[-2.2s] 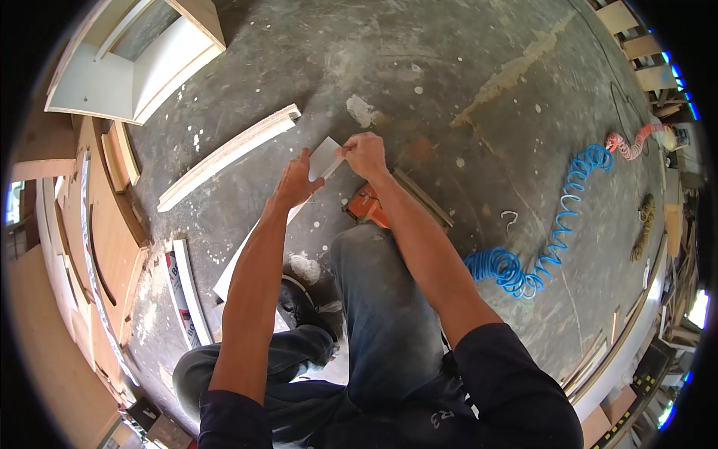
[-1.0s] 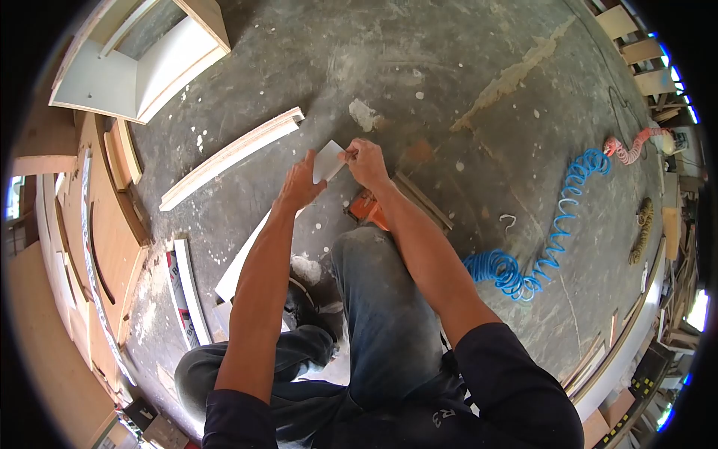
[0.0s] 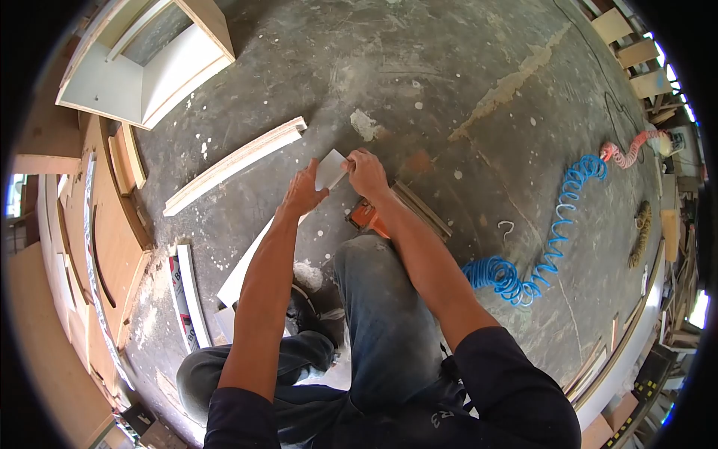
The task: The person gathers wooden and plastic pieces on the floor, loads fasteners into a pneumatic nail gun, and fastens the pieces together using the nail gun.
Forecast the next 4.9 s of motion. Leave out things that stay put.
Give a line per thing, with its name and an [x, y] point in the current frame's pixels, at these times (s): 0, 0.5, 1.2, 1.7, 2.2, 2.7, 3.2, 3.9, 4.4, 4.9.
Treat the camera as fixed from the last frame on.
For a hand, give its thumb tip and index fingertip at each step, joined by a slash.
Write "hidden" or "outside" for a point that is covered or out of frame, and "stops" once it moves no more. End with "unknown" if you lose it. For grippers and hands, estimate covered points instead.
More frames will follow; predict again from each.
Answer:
orange pneumatic nail gun: [370, 219] [370, 219] [392, 198] [352, 164] [354, 162] [352, 161] [352, 165] [391, 205] [365, 181] [336, 180]
white board with wooden backing strip: [282, 224] [282, 223] [279, 227] [275, 229] [275, 229] [274, 228] [276, 229] [278, 226] [290, 210] [291, 211]
left hand: [326, 193]/[316, 167] [326, 192]/[315, 166] [326, 192]/[315, 165] [327, 193]/[315, 164] [327, 193]/[316, 165] [327, 193]/[316, 163] [327, 194]/[316, 164] [286, 239]/[274, 219] [303, 223]/[290, 195] [302, 221]/[291, 193]
right hand: [344, 161]/[348, 164] [401, 222]/[407, 215] [401, 216]/[405, 201] [363, 186]/[367, 193] [364, 184]/[368, 190] [362, 185]/[368, 189] [364, 186]/[368, 189] [403, 226]/[403, 224] [383, 204]/[379, 193] [359, 197]/[364, 199]

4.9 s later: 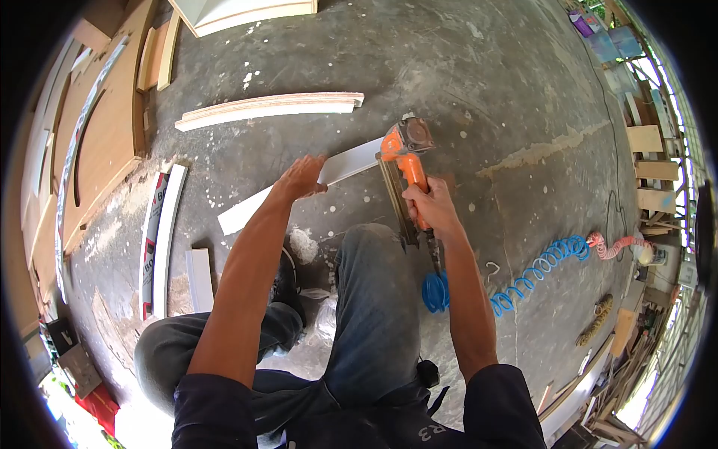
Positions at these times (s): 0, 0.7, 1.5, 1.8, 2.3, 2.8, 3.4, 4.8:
orange pneumatic nail gun: [408, 166] [406, 166] [430, 171] [419, 179] [390, 171] [385, 169] [381, 170] [386, 180]
white board with wooden backing strip: [316, 176] [316, 176] [309, 179] [318, 175] [330, 171] [329, 171] [330, 171] [355, 168]
left hand: [323, 191]/[323, 159] [324, 191]/[324, 159] [301, 200]/[297, 172] [310, 198]/[305, 174] [326, 192]/[319, 169] [326, 193]/[319, 170] [326, 193]/[321, 167] [333, 199]/[326, 176]
right hand: [407, 190]/[409, 194] [404, 187]/[404, 191] [426, 195]/[422, 191] [417, 205]/[414, 200] [391, 198]/[390, 196] [387, 195]/[389, 198] [383, 197]/[384, 199] [389, 209]/[387, 205]

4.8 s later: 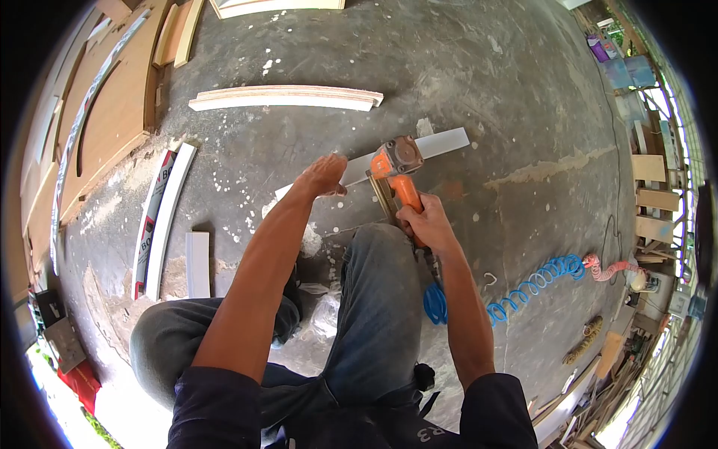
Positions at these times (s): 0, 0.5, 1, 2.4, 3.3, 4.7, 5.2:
orange pneumatic nail gun: [401, 182] [400, 181] [398, 181] [421, 192] [407, 189] [359, 193] [354, 194]
white board with wooden backing strip: [368, 166] [367, 166] [367, 166] [394, 164] [395, 163] stops
right hand: [400, 210]/[398, 206] [398, 210]/[395, 203] [397, 209]/[394, 205] [418, 218]/[417, 216] [407, 216]/[405, 215] [379, 218]/[372, 209] [376, 218]/[378, 213]

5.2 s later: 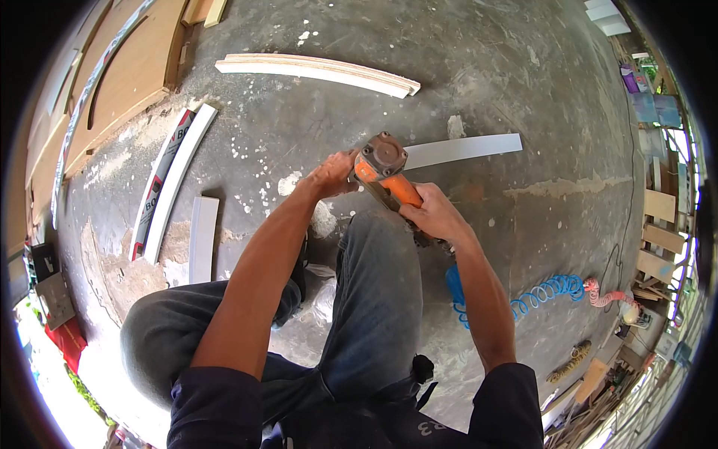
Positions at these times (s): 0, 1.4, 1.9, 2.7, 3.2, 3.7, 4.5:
orange pneumatic nail gun: [393, 181] [457, 232] [443, 245] stops
white board with wooden backing strip: [426, 155] [429, 151] [334, 98] [202, 252] [202, 245] stops
white plastic board: [173, 181] [173, 181] [173, 181] [173, 181] [173, 181] [178, 167] [346, 136]
white-faced plywood strip: [317, 73] [317, 73] [317, 73] [317, 73] [309, 70] [334, 87] [513, 125]
left hand: [354, 184]/[361, 168] [382, 180]/[380, 144] [286, 113]/[277, 86] [187, 335]/[179, 328] [164, 245]/[156, 235] [179, 201]/[166, 186] [340, 145]/[337, 132]
right hand: [402, 209]/[404, 203] [445, 248]/[453, 235] [430, 256]/[449, 246] [457, 163]/[460, 163] [352, 82]/[350, 70] [385, 110]/[389, 100] [485, 207]/[495, 206]

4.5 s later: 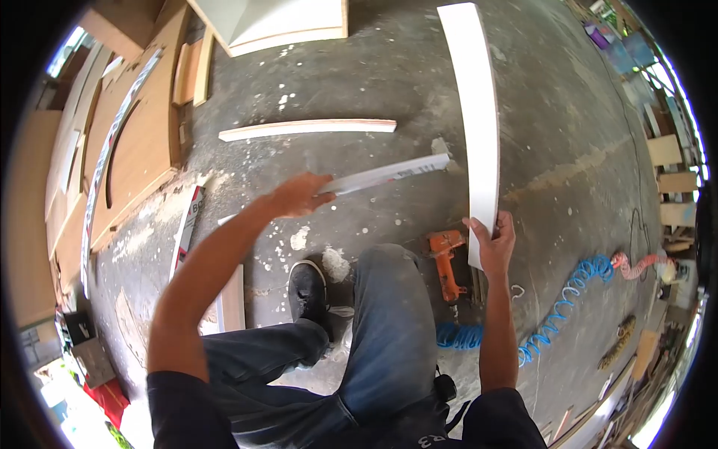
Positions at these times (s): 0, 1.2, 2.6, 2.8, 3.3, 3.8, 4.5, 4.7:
white plastic board: [332, 189] [319, 156] [358, 205] stops
white-faced plywood strip: [480, 132] [388, 212] [390, 221] [386, 221] [375, 220] [384, 222] [375, 223] [378, 222]
left hand: [331, 197]/[328, 185] [313, 186]/[300, 152] [351, 229]/[347, 199] [348, 232]/[346, 203] [345, 231]/[344, 202] [351, 227]/[353, 198] [353, 227]/[355, 199] [357, 224]/[357, 199]
right hand: [476, 219]/[486, 215] [425, 205]/[417, 201] [416, 209]/[424, 191] [461, 181]/[463, 179] [450, 180]/[452, 184] [463, 185]/[455, 189] [449, 187]/[448, 190] [449, 187]/[449, 189]

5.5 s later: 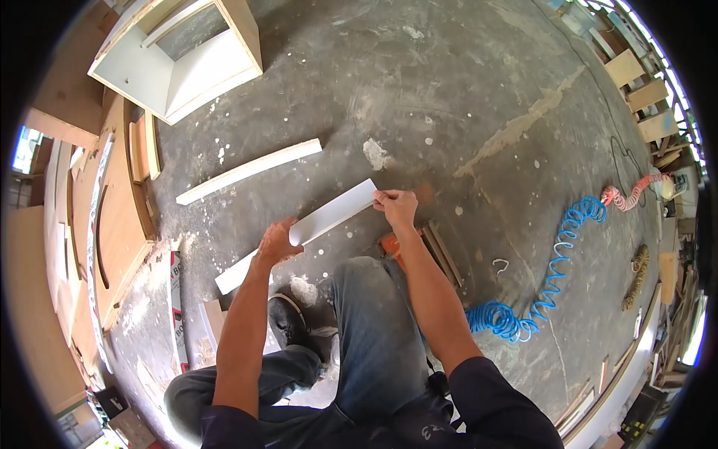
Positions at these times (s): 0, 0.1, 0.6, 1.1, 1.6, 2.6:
white-faced plywood strip: [306, 241] [306, 241] [318, 233] [358, 212] stops
left hand: [301, 247]/[295, 221] [301, 248]/[295, 221] [317, 237]/[313, 204] [350, 217]/[346, 189] stops

